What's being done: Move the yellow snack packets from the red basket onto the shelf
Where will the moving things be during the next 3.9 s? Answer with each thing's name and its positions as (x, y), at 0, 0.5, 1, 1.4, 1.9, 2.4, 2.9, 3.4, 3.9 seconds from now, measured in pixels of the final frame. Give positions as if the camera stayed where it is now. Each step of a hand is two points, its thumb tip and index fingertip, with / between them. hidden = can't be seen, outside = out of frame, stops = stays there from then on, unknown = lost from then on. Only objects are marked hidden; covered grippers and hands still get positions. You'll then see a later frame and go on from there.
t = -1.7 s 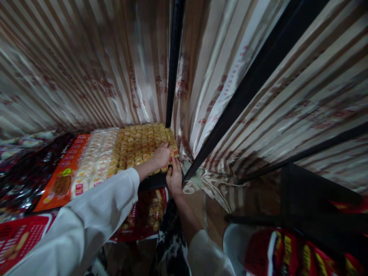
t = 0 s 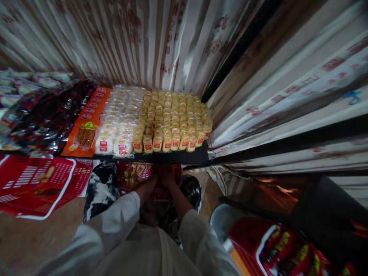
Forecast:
yellow snack packet: hidden hidden hidden (164, 175) (185, 147) (207, 133) (208, 134) (210, 133) (211, 133)

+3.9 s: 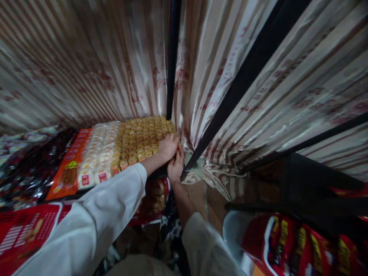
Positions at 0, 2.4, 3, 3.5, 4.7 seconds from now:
yellow snack packet: hidden (145, 195) (163, 162) (178, 151) (177, 152)
left hand: (177, 145)/(179, 141) (144, 197)/(144, 190) (162, 166)/(164, 158) (177, 154)/(180, 148) (172, 166)/(177, 161)

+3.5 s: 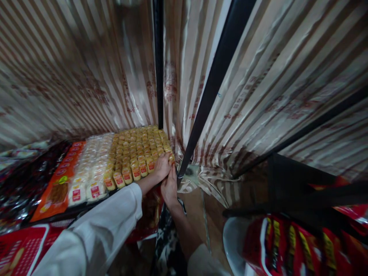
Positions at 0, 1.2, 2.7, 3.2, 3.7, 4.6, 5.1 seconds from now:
yellow snack packet: hidden hidden hidden (137, 216) (139, 206) (155, 180) (164, 163)
left hand: (170, 161)/(172, 156) (165, 174)/(169, 169) unknown
right hand: (168, 179)/(171, 164) (166, 175)/(167, 163) (137, 223)/(140, 222) (140, 225)/(138, 219) (143, 211)/(141, 205) (163, 191)/(164, 180) (165, 184)/(164, 173)

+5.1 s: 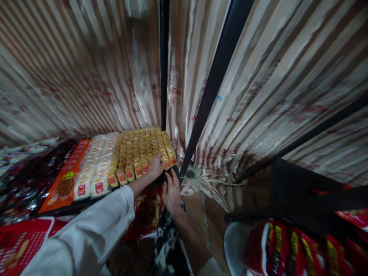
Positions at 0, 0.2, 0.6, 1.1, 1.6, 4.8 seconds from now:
left hand: (164, 162)/(164, 158) (166, 161)/(166, 157) (166, 161)/(165, 154) (164, 170)/(169, 165) (163, 173)/(169, 167) (139, 200)/(140, 195)
right hand: (167, 183)/(165, 173) (167, 180)/(166, 169) (167, 178)/(166, 166) (164, 177)/(165, 166) (165, 176)/(166, 167) unknown

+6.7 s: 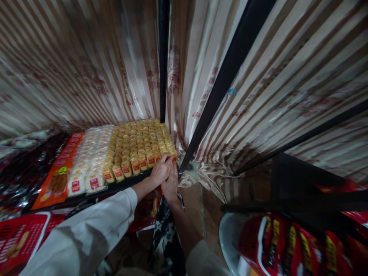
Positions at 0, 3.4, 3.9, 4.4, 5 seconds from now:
yellow snack packet: hidden (136, 210) (134, 213) (139, 198) (161, 169)
left hand: (172, 163)/(175, 158) (128, 215)/(129, 209) (130, 215)/(129, 212) (135, 198)/(135, 191) (159, 169)/(160, 162)
right hand: (165, 173)/(171, 161) (142, 209)/(142, 201) (141, 215)/(142, 206) (144, 199)/(148, 196) (164, 187)/(166, 174)

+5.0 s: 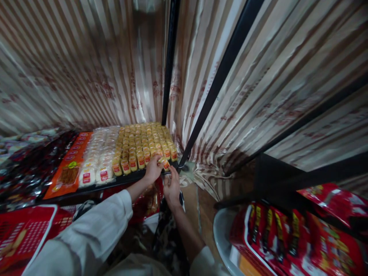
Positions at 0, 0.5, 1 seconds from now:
yellow snack packet: (164, 163) (168, 158) (168, 156)
left hand: (162, 164)/(163, 158) (166, 158)/(168, 152) (165, 159)/(168, 156)

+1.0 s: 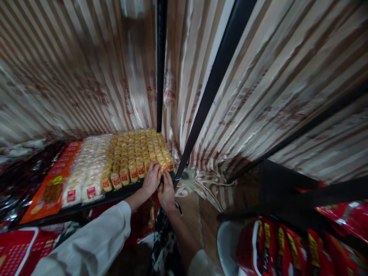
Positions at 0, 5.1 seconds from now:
left hand: (160, 171)/(163, 167) (143, 211)/(144, 206)
right hand: (162, 186)/(163, 171) (149, 206)/(149, 208)

